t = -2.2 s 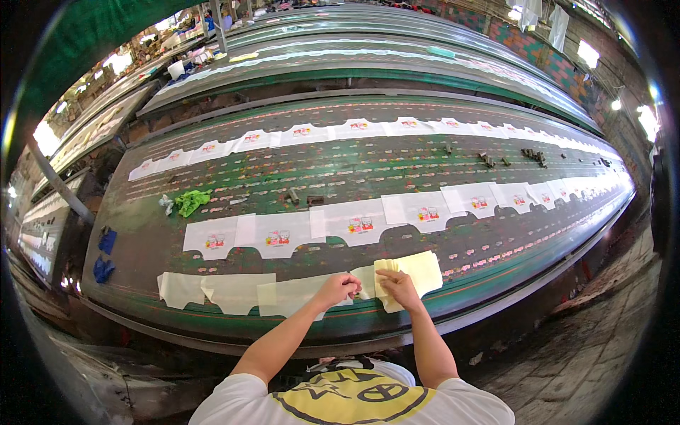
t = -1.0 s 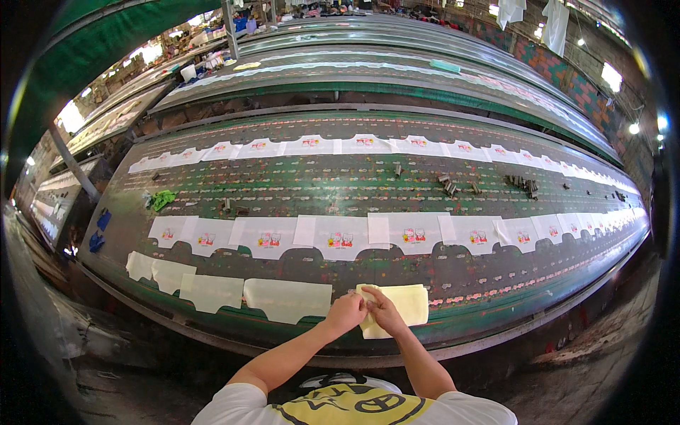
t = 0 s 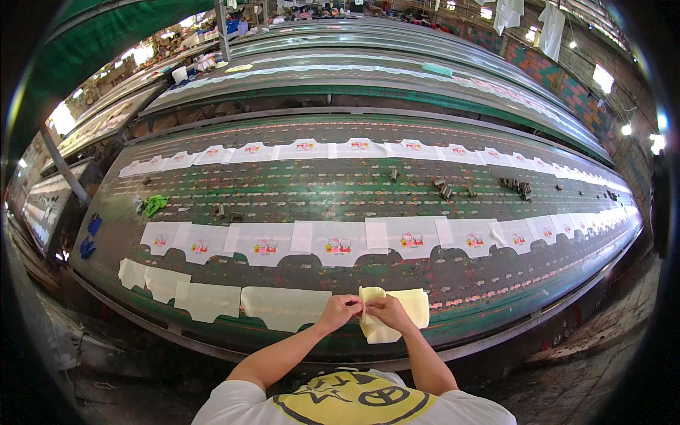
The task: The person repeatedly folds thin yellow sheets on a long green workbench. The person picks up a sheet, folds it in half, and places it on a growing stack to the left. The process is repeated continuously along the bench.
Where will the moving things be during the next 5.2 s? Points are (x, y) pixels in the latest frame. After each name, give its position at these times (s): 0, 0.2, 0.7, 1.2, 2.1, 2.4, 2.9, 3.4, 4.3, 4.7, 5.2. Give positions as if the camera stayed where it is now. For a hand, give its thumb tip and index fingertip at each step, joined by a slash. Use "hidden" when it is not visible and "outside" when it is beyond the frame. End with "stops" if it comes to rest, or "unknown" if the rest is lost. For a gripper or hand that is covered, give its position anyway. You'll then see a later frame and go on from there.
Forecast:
stack of yellow fabric sheets: (397, 312) (398, 312) (399, 312) (393, 303) (408, 311) (419, 316) (423, 316) (445, 297) (453, 300) (461, 299) (518, 278)
pale yellow fabric sheet: hidden hidden hidden (360, 301) (394, 320) (404, 324) (409, 324) (388, 294) (359, 308) stops
pale yellow fabric sheet: hidden hidden hidden hidden hidden hidden hidden hidden hidden (427, 301) (471, 296)
left hand: (362, 305)/(364, 307) (363, 305)/(364, 308) (361, 306)/(363, 308) (344, 295)/(349, 293) (409, 302)/(409, 302) (420, 309)/(420, 307) (421, 308)/(422, 307) (369, 290)/(377, 281) (395, 313)/(397, 307) (390, 306)/(393, 304) (449, 287)/(451, 287)
right hand: (368, 309)/(367, 306) (368, 309)/(368, 307) (370, 307)/(370, 305) (403, 294)/(401, 295) (415, 301)/(411, 299) (424, 307)/(424, 307) (428, 305)/(428, 304) (467, 274)/(459, 271) (415, 301)/(411, 293) (443, 293)/(444, 279) (543, 262)/(537, 251)

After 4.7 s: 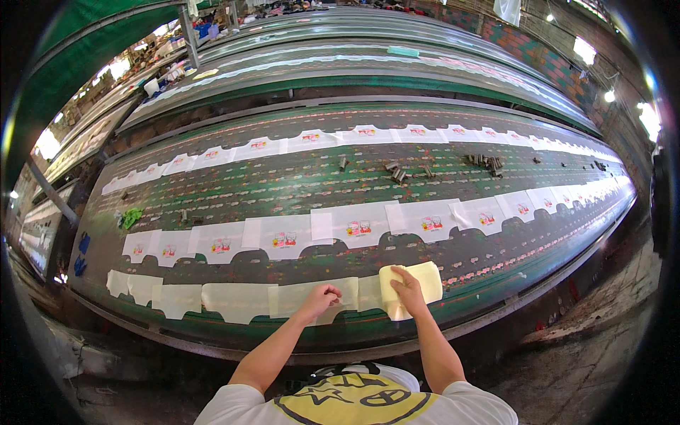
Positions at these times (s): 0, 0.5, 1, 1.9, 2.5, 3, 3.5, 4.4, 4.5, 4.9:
stack of yellow fabric sheets: (413, 289) (479, 264) (494, 272) (493, 272) stops
pale yellow fabric sheet: (369, 292) (418, 286) stops
left hand: (336, 297)/(341, 296) (400, 276)/(402, 276) (467, 277)/(464, 275) (468, 275)/(469, 277) (464, 278)/(464, 279) (458, 273)/(458, 272) stops
right hand: (392, 283)/(393, 268) (509, 246)/(502, 234) (474, 272)/(474, 256) (472, 275)/(468, 275) (468, 276)/(466, 274) (472, 269)/(470, 269) (467, 274)/(465, 271) stops

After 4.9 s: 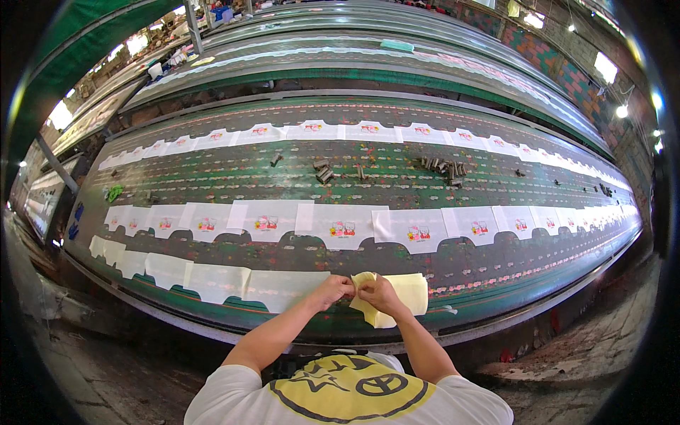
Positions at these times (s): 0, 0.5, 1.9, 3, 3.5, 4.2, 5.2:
stack of yellow fabric sheets: (395, 296) (393, 297) (458, 290) (538, 266) (528, 272) stops
pale yellow fabric sheet: hidden hidden (412, 292) (441, 292) stops
left hand: (355, 290)/(355, 292) (348, 292)/(351, 292) (408, 296)/(406, 294) (497, 270)/(494, 271) (513, 278)/(508, 275) (518, 270)/(518, 271) (513, 268)/(511, 268)
right hand: (360, 293)/(362, 289) (377, 291)/(377, 291) (429, 288)/(424, 280) (529, 254)/(525, 253) (517, 270)/(514, 261) (522, 273)/(518, 271) (514, 266)/(511, 266)

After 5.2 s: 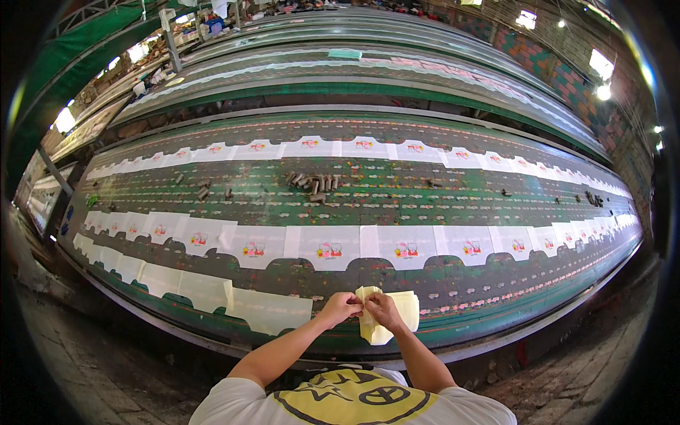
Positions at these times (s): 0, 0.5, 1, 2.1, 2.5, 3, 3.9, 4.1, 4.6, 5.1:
stack of yellow fabric sheets: (390, 313) (390, 315) (390, 310) (382, 320) (386, 317) (399, 316) (410, 315) (419, 309) (511, 288) (437, 311)
pale yellow fabric sheet: hidden hidden hidden hidden hidden hidden hidden (403, 293) (320, 296) (336, 307)
left hand: (361, 305)/(361, 305) (360, 303)/(361, 306) (369, 294)/(368, 294) (353, 309)/(354, 311) (360, 305)/(361, 305) (394, 300)/(396, 301) (405, 301)/(408, 302) (386, 293)/(390, 291) (289, 277)/(298, 271) (380, 318)/(379, 314)
right hand: (367, 303)/(366, 302) (369, 304)/(367, 306) (378, 293)/(376, 298) (359, 312)/(361, 311) (367, 309)/(369, 307) (403, 303)/(401, 302) (416, 300)/(414, 300) (433, 289)/(429, 289) (526, 271)/(509, 264) (398, 312)/(396, 308)

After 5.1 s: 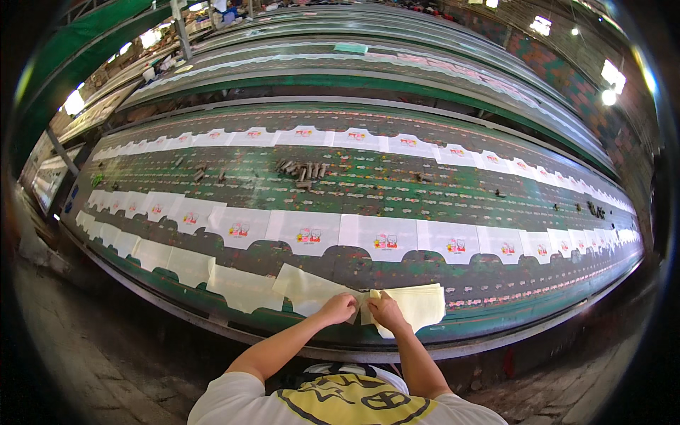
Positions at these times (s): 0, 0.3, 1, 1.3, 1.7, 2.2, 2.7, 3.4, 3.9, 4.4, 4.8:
stack of yellow fabric sheets: (412, 307) (422, 308) (516, 296) (494, 306) (494, 307) (493, 305) (493, 306) (495, 305) (494, 306) (529, 287) (535, 290)
pale yellow fabric sheet: (308, 291) (312, 290) (321, 296) stops
pale yellow fabric sheet: hidden (380, 308) (406, 308) stops
pale yellow fabric sheet: hidden hidden hidden hidden hidden hidden hidden hidden (466, 305) (444, 285) (426, 288)
left hand: (353, 307)/(353, 303) (364, 296)/(365, 292) (471, 298)/(469, 298) (477, 305)/(472, 302) (476, 305)/(470, 302) (473, 296)/(473, 297) (474, 301)/(473, 302) (472, 302)/(474, 302) (469, 302)/(469, 303) (437, 279)/(444, 267) (461, 280)/(462, 278)
right hand: (371, 303)/(370, 300) (413, 300)/(409, 295) (505, 285)/(503, 285) (475, 304)/(471, 294) (479, 301)/(480, 284) (477, 298)/(473, 296) (476, 303)/(473, 300) (480, 304)/(477, 301) (484, 302)/(482, 301) (557, 273)/(549, 268) (526, 280)/(523, 282)

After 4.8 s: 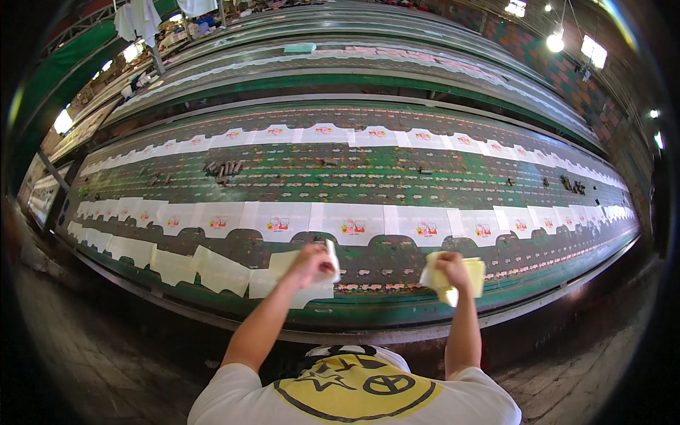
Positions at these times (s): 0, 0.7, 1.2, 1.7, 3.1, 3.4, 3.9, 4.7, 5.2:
stack of yellow fabric sheets: (455, 276) (439, 286) (452, 282) (524, 262) (507, 274) (505, 272) (509, 272) (551, 258) (534, 267)
pale yellow fabric sheet: (306, 268) (343, 286) stops
pale yellow fabric sheet: hidden hidden hidden hidden hidden hidden (489, 263) (479, 270) (476, 281)
left hand: (330, 259)/(333, 257) (395, 285)/(394, 284) (382, 285)/(379, 277) (461, 282)/(457, 282) (498, 274)/(497, 276) (501, 271)/(500, 273) (497, 264)/(498, 264) (499, 256)/(499, 259) (506, 271)/(504, 270)
right hand: (438, 264)/(437, 266) (407, 280)/(409, 280) (466, 269)/(463, 265) (509, 256)/(509, 254) (502, 276)/(499, 275) (504, 272)/(500, 273) (511, 262)/(508, 263) (542, 255)/(540, 256) (525, 270)/(522, 268)

